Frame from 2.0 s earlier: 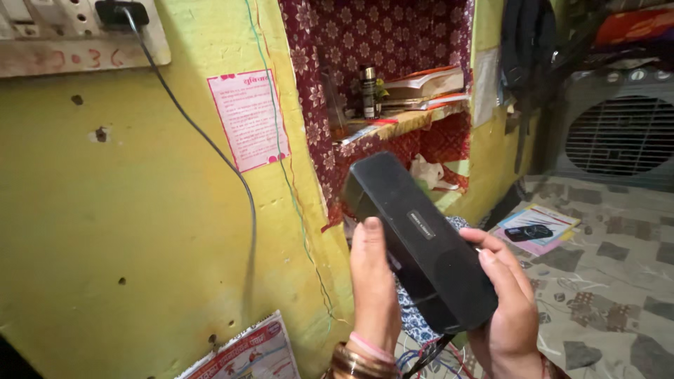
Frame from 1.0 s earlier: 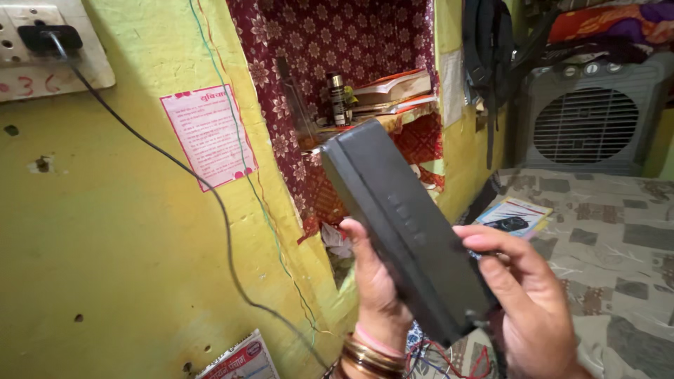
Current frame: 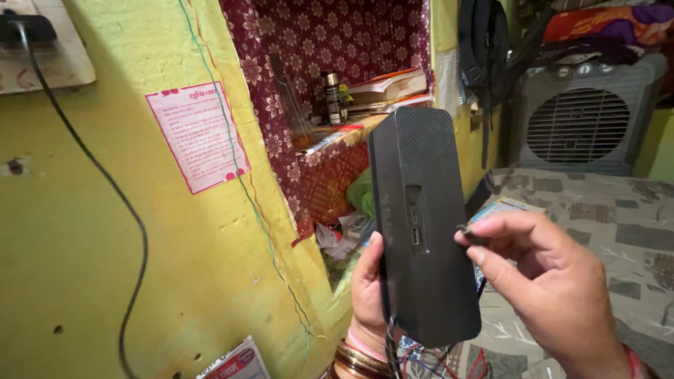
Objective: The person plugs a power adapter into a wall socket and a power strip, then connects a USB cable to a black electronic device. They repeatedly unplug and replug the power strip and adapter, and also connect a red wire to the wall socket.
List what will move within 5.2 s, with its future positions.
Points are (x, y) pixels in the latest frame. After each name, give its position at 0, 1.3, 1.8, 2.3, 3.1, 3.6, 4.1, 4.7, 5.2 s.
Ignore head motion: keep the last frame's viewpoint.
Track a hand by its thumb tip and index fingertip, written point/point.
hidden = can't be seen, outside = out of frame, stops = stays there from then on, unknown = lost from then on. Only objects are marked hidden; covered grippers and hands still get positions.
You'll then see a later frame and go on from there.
black portable speaker: (424, 226) (431, 241) (431, 246) (432, 246) (434, 242) (426, 240) (425, 238) (436, 239) (438, 246)
black USB charging cable: (144, 242) (184, 248) (182, 261) (185, 252) (169, 253) (169, 259) (170, 257) (181, 257) (174, 254)
left hand: (374, 234)/(425, 221) (394, 253)/(411, 205) (395, 257)/(409, 207) (399, 258)/(411, 203) (407, 258)/(407, 204) (404, 257)/(401, 203) (394, 246)/(407, 202) (403, 242)/(421, 204) (406, 248)/(424, 206)
right hand: (479, 254)/(480, 230) (471, 273)/(466, 240) (477, 270)/(470, 239) (490, 260)/(478, 252) (485, 257)/(484, 261) (475, 253)/(472, 258) (458, 267)/(455, 245) (476, 266)/(480, 245) (484, 277)/(485, 256)

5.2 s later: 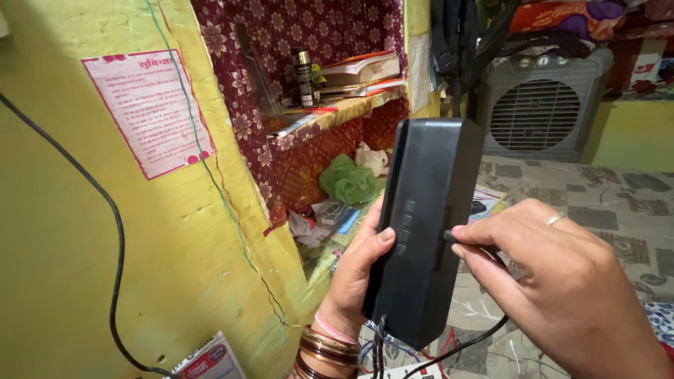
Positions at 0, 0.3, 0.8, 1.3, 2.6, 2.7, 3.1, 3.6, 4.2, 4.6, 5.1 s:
black portable speaker: (423, 230) (422, 233) (441, 235) (475, 230) (446, 237) (446, 238) (411, 199) (355, 197) (420, 266) (545, 295) (610, 272)
black USB charging cable: (121, 247) (121, 246) (118, 244) (177, 241) (123, 242) (122, 247) (119, 235) (118, 232) (29, 294) (75, 331) (116, 264)
left hand: (391, 232)/(407, 188) (385, 230)/(408, 189) (402, 226)/(430, 182) (432, 222)/(457, 174) (410, 232)/(436, 179) (409, 230)/(433, 177) (373, 205)/(387, 143) (316, 219)/(321, 148) (367, 266)/(391, 194) (471, 285)/(504, 219) (565, 269)/(565, 201)
right hand: (471, 260)/(472, 239) (469, 255)/(469, 232) (516, 244)/(512, 223) (552, 251)/(548, 226) (511, 271)/(506, 241) (510, 265)/(508, 236) (475, 223)/(476, 195) (409, 220)/(407, 191) (527, 304)/(532, 259) outside outside

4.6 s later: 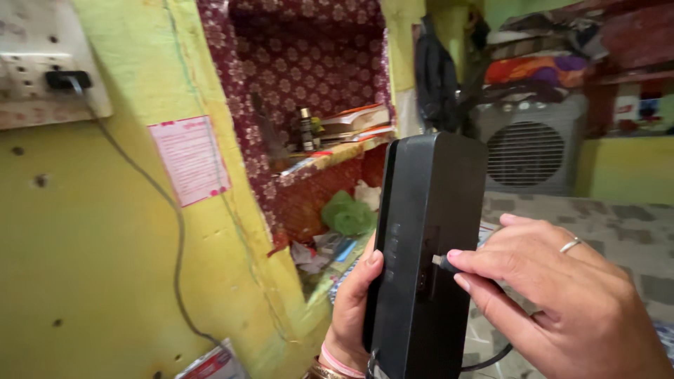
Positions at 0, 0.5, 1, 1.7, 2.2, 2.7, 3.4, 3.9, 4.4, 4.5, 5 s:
black portable speaker: (424, 258) (471, 248) (458, 253) (473, 254) (496, 253) (502, 253) (506, 252) stops
black USB charging cable: (180, 247) (192, 227) (199, 230) (241, 253) (235, 252) (250, 248) (253, 254) (270, 263) (575, 315) (588, 321) (566, 302)
left hand: (378, 250)/(407, 217) (437, 244)/(453, 208) (426, 244)/(442, 213) (440, 246)/(457, 216) (466, 246)/(478, 213) (475, 246)/(484, 215) (480, 243)/(487, 215) (487, 241)/(494, 215) (481, 242)/(490, 214) stops
right hand: (467, 279)/(462, 255) (521, 272)/(515, 253) (503, 272)/(497, 251) (534, 279)/(526, 262) (563, 286)/(554, 266) (568, 281)/(560, 261) (564, 271)/(562, 253) (568, 275)/(567, 255) (558, 264)/(564, 243) (558, 266)/(562, 244) (559, 267)/(544, 237)

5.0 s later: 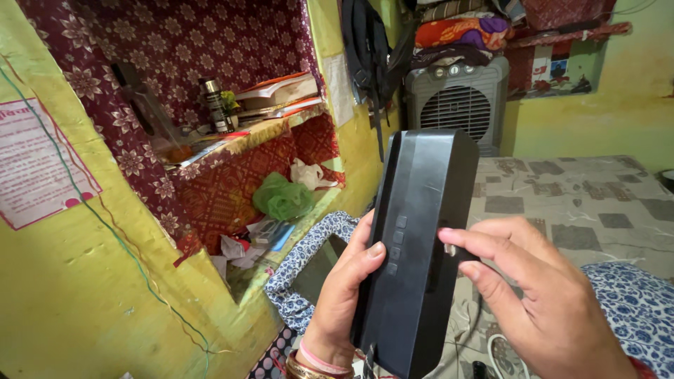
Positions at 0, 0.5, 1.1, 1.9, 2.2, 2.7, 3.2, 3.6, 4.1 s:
black portable speaker: (415, 253) (415, 245) (418, 247) (396, 264) (368, 307) (316, 364) (338, 359) (403, 322) (416, 329)
black USB charging cable: (474, 316) (451, 258) (450, 254) (432, 371) outside outside hidden hidden hidden
left hand: (382, 248)/(397, 205) (378, 240)/(394, 202) (382, 239)/(394, 202) (370, 267)/(379, 228) (354, 312)/(349, 277) (312, 357)/(302, 343) (327, 342)/(325, 345) (376, 315)/(382, 316) (342, 336)/(348, 341)
right hand: (467, 272)/(450, 237) (457, 273)/(443, 235) (458, 276)/(461, 246) (457, 274)/(457, 245) (424, 322)/(419, 295) outside/(366, 370) (341, 355)/(340, 360) (401, 315)/(397, 324) (405, 324)/(426, 324)

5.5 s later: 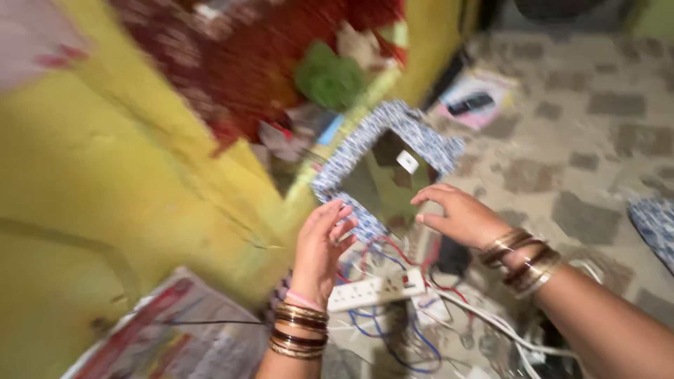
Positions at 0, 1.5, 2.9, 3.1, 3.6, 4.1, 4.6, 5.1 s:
black power adapter: hidden outside outside outside (387, 142) (566, 252) (566, 335) (553, 248)
black USB charging cable: (211, 322) outside (49, 97) (170, 114) (351, 116) (588, 244) (567, 274) (546, 204)
left hand: (332, 210)/(340, 204) outside outside outside (301, 111)/(311, 114) (627, 288)/(587, 253) (614, 290)/(598, 266) (533, 185)/(527, 193)

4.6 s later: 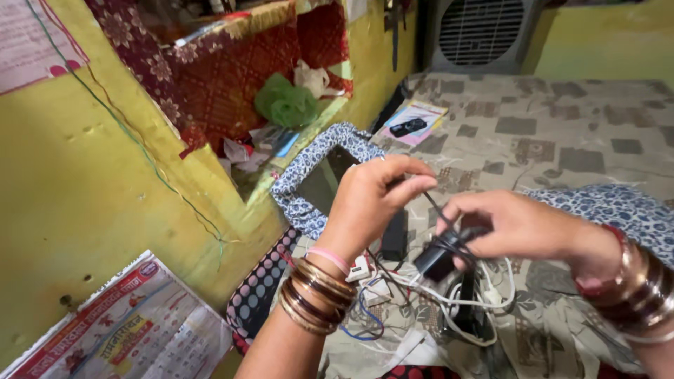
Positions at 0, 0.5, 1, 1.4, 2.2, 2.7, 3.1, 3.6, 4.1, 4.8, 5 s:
black power adapter: (442, 255) (437, 202) (434, 176) (428, 201) (424, 228) stops
black USB charging cable: (438, 211) (431, 170) (454, 172) (444, 202) (435, 241) stops
white power strip with red and white cord: (353, 271) (353, 271) (353, 271) (353, 271) (327, 280) (334, 226) (342, 178) (335, 159) (351, 202) (360, 272) (372, 283)
left hand: (429, 185)/(426, 177) (412, 152)/(413, 161) (415, 150)/(422, 154) (415, 208)/(416, 215) (353, 297)/(357, 267) (347, 228)/(347, 219) (359, 193)/(363, 180) (349, 191)/(348, 172) (376, 237)/(360, 211) (368, 282)/(367, 284) (359, 287)/(367, 297)
right hand: (458, 257)/(439, 239) (439, 180)/(428, 176) (440, 160)/(433, 158) (433, 191)/(429, 187) (428, 249)/(425, 242) (392, 224)/(386, 228) (376, 224)/(375, 230) (457, 167)/(460, 175) (450, 141)/(443, 151) (414, 194)/(406, 198) (418, 190)/(409, 194)

